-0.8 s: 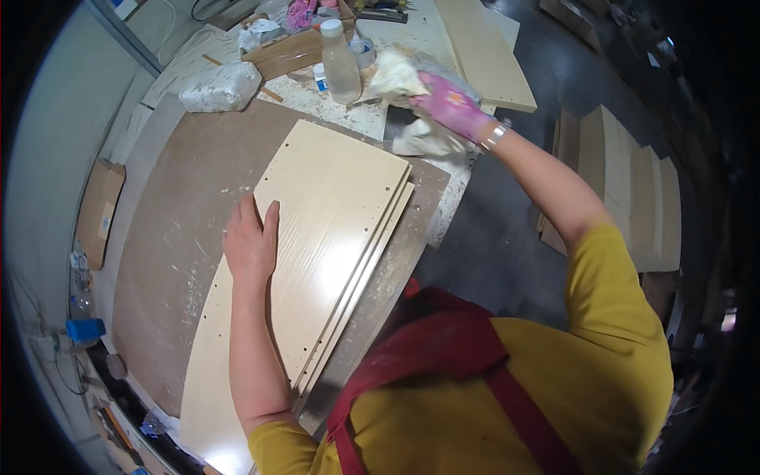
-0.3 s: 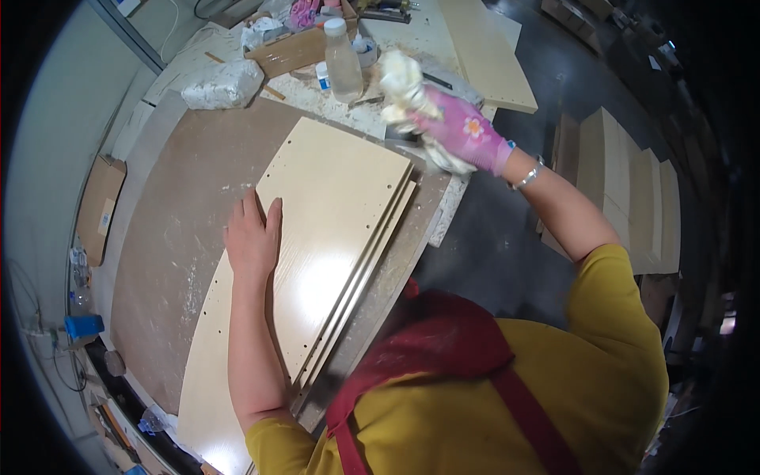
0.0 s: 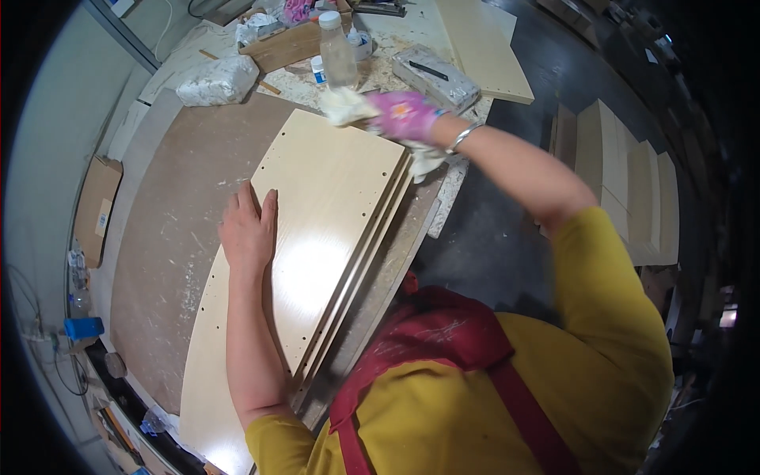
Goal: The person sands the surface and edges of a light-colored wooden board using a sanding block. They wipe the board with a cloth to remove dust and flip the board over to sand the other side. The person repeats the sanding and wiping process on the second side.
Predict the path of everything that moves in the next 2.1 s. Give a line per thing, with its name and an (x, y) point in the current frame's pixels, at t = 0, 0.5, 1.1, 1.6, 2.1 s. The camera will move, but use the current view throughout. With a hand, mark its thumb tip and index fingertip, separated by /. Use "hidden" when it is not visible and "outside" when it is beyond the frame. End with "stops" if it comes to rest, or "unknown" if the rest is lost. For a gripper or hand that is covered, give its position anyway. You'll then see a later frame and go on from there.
white wiping cloth: (362, 115) (311, 288) (324, 205) (263, 405) (243, 451)
left hand: (270, 196)/(245, 185) (269, 195)/(245, 185) (188, 299)/(173, 281) (190, 382)/(186, 374) (187, 409)/(185, 397)
right hand: (374, 122)/(375, 108) (330, 345)/(293, 319) (354, 234)/(332, 218) (304, 430)/(275, 424) outside/(258, 471)

